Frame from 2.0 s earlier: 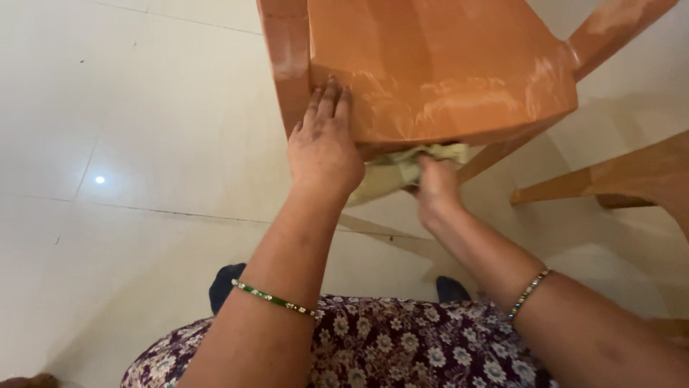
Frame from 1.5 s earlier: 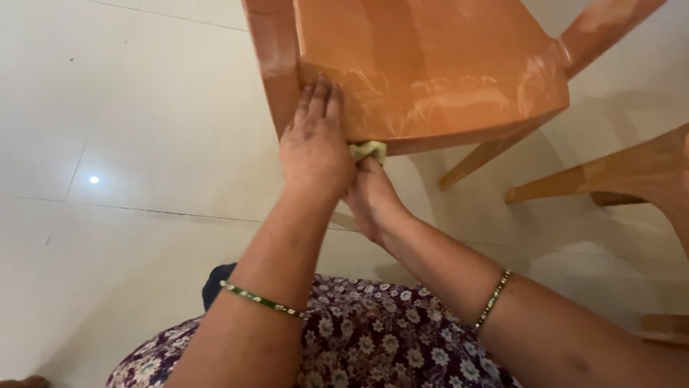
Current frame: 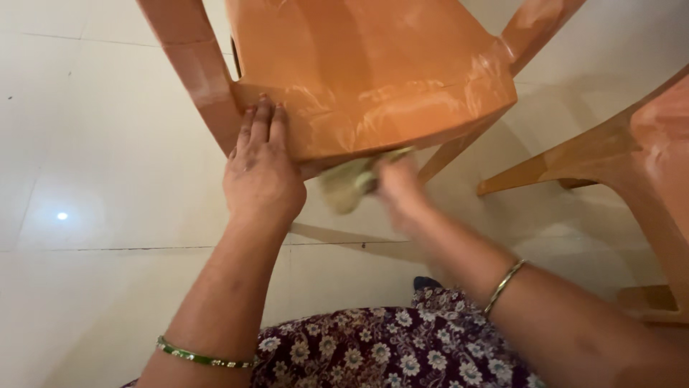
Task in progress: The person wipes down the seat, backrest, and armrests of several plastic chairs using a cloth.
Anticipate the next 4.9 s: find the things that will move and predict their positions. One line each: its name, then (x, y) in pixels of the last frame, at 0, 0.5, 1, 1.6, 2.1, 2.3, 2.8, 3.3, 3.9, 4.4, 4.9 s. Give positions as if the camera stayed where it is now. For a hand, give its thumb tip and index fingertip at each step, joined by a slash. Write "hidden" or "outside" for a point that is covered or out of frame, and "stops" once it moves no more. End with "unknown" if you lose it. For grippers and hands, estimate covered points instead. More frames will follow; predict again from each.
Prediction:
yellow-green cloth: (355, 180) (364, 185) (397, 166) (387, 109) (454, 87) (370, 102) (486, 97) (478, 141) (359, 140) (456, 104) (456, 142)
orange plastic armchair: (355, 59) (362, 65) (365, 62) (361, 50) (351, 52) (354, 41) (349, 55) (347, 83) (361, 85) (341, 92) (358, 125)
left hand: (284, 166)/(275, 104) (286, 162)/(281, 105) (290, 165)/(285, 103) (297, 165)/(283, 103) (290, 166)/(282, 103) (293, 165)/(282, 103) (294, 155)/(283, 104) (291, 135)/(260, 126) (278, 122)/(250, 89) (278, 119)/(251, 85) (285, 118)/(233, 103)
right hand: (378, 159)/(370, 157) (416, 146)/(404, 143) (440, 133)/(461, 110) (336, 163)/(331, 131) (401, 104)/(407, 90) (316, 141)/(314, 105) (455, 39)/(478, 13) (467, 90)/(482, 74) (303, 126)/(302, 105) (432, 63)/(457, 36) (446, 102)/(475, 81)

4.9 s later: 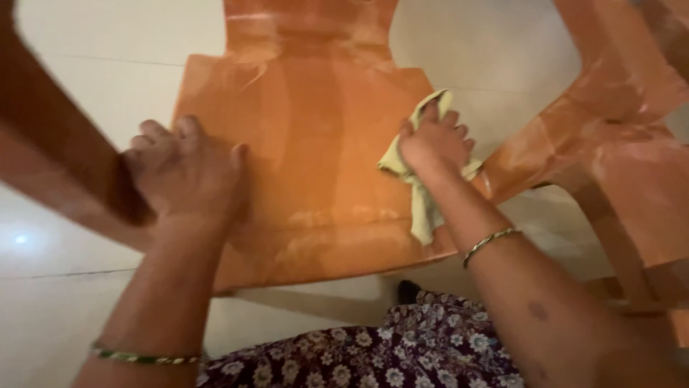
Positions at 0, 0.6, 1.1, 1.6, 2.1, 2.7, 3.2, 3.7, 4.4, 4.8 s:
yellow-green cloth: (418, 162) (304, 133) (363, 118) (252, 133) (292, 81) (407, 102) (269, 117) (401, 111) (263, 154) (394, 143)
orange plastic armchair: (318, 151) (329, 162) (299, 154) (325, 150) (318, 151) (314, 152) (328, 153) (308, 153) (325, 152) (305, 152)
left hand: (239, 150)/(184, 136) (250, 134)/(200, 113) (241, 124)/(193, 108) (226, 101)/(165, 97) (239, 113)/(183, 102) (241, 129)/(193, 107) (236, 120)/(182, 106) (234, 117)/(177, 103) (211, 96)/(172, 101) (223, 103)/(175, 101)
right hand: (406, 124)/(435, 102) (263, 112)/(267, 92) (313, 106)/(336, 79) (180, 169)/(158, 123) (234, 69)/(242, 42) (367, 70)/(394, 48) (205, 125)/(216, 83) (356, 90)/(379, 60) (202, 164)/(190, 126) (351, 119)/(363, 97)

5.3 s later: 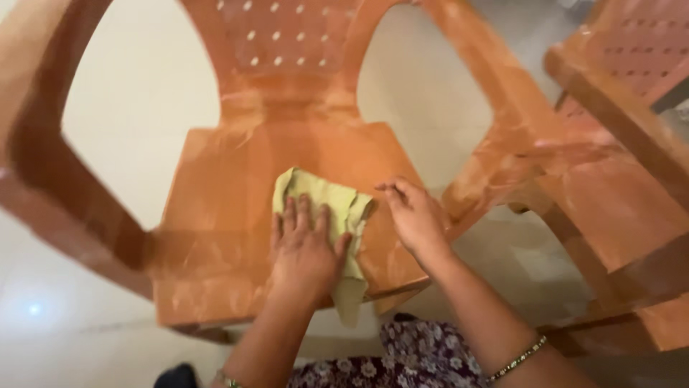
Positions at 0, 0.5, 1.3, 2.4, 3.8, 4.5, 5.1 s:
yellow-green cloth: (328, 216) (390, 166) (374, 147) (350, 190) (362, 239) (362, 239) (330, 237)
orange plastic armchair: (274, 189) (279, 181) (272, 157) (288, 166) (268, 168) (275, 175) (268, 169)
left hand: (346, 233)/(321, 199) (419, 213)/(408, 170) (413, 222)/(406, 164) (408, 185)/(390, 147) (392, 275)/(393, 256) (303, 236)/(285, 208) (393, 208)/(371, 166)
right hand: (389, 191)/(380, 190) (403, 161)/(409, 152) (387, 136)/(387, 126) (413, 128)/(394, 136) (364, 178)/(359, 171) (360, 185)/(361, 175) (372, 166)/(368, 167)

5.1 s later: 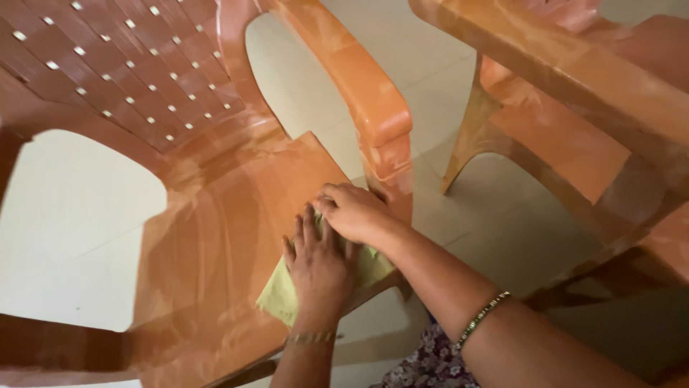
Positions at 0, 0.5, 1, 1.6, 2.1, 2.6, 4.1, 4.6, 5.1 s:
yellow-green cloth: (304, 278) (234, 292) (299, 263) (196, 312) (315, 276) (220, 294) (191, 246) (276, 197) (301, 242)
orange plastic armchair: (237, 237) (243, 220) (241, 227) (251, 217) (246, 227) (257, 212) (256, 225) (239, 242) (243, 249)
left hand: (351, 229)/(318, 198) (236, 258)/(202, 250) (358, 222)/(329, 190) (210, 285)/(168, 276) (381, 234)/(355, 206) (253, 243)/(199, 241) (231, 206)/(198, 191) (310, 168)/(287, 150) (350, 227)/(338, 195)
right hand: (317, 199)/(321, 198) (316, 202)/(322, 201) (317, 197)/(320, 192) (317, 201)/(324, 198) (316, 200)/(322, 201) (317, 198)/(324, 199) (327, 194)/(328, 190) (327, 200)/(330, 190) (333, 182)/(338, 176)

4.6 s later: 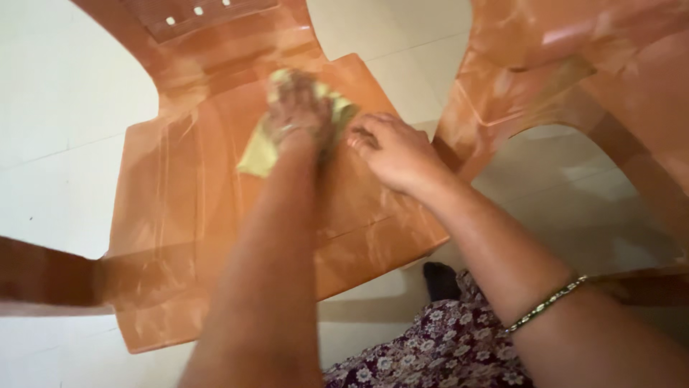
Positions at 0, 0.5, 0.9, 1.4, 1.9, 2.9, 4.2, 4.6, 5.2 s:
yellow-green cloth: (282, 127) (311, 186) (286, 190) (336, 208) (244, 253) (161, 287) (320, 248) (401, 212) (318, 240)
orange plastic armchair: (237, 172) (241, 182) (245, 164) (249, 172) (250, 159) (253, 163) (255, 142) (255, 142) (244, 161)
left hand: (329, 98)/(302, 70) (374, 177)/(364, 136) (338, 161)/(327, 132) (427, 188)/(411, 141) (294, 194)/(263, 173) (170, 262)/(124, 263) unknown
right hand: (353, 139)/(356, 127) (364, 118)/(369, 112) (367, 120)/(370, 115) (357, 120)/(363, 113) (352, 116)/(358, 118) (340, 162)/(347, 147) (274, 276)/(266, 232) (396, 177)/(387, 158) (310, 236)/(300, 213)

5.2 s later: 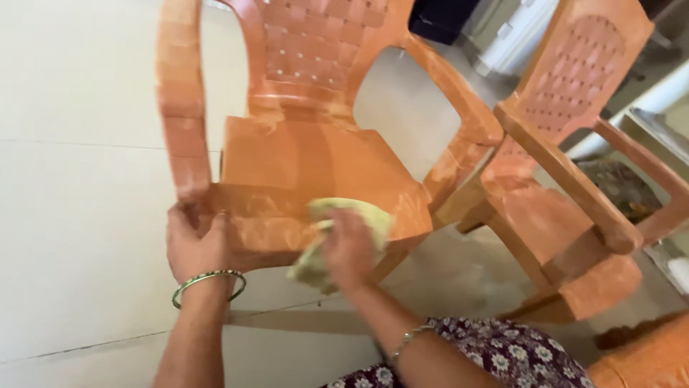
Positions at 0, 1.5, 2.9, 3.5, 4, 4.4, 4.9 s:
yellow-green cloth: (339, 237) (288, 266) (297, 222) (480, 254) (438, 230) (423, 240) (441, 235)
orange plastic armchair: (307, 167) (313, 169) (362, 167) (382, 163) (372, 163) (355, 169) (345, 158)
left hand: (226, 215)/(191, 200) (229, 213)/(218, 190) (259, 275)/(260, 254) (314, 280)/(267, 201) (298, 255)/(260, 191) (301, 252)/(256, 189) (331, 237)/(281, 180)
right hand: (331, 234)/(333, 214) (334, 242)/(345, 237) (248, 134)/(267, 100) (420, 259)/(405, 198) (361, 214)/(366, 202) (346, 218)/(348, 200) (443, 167)/(435, 179)

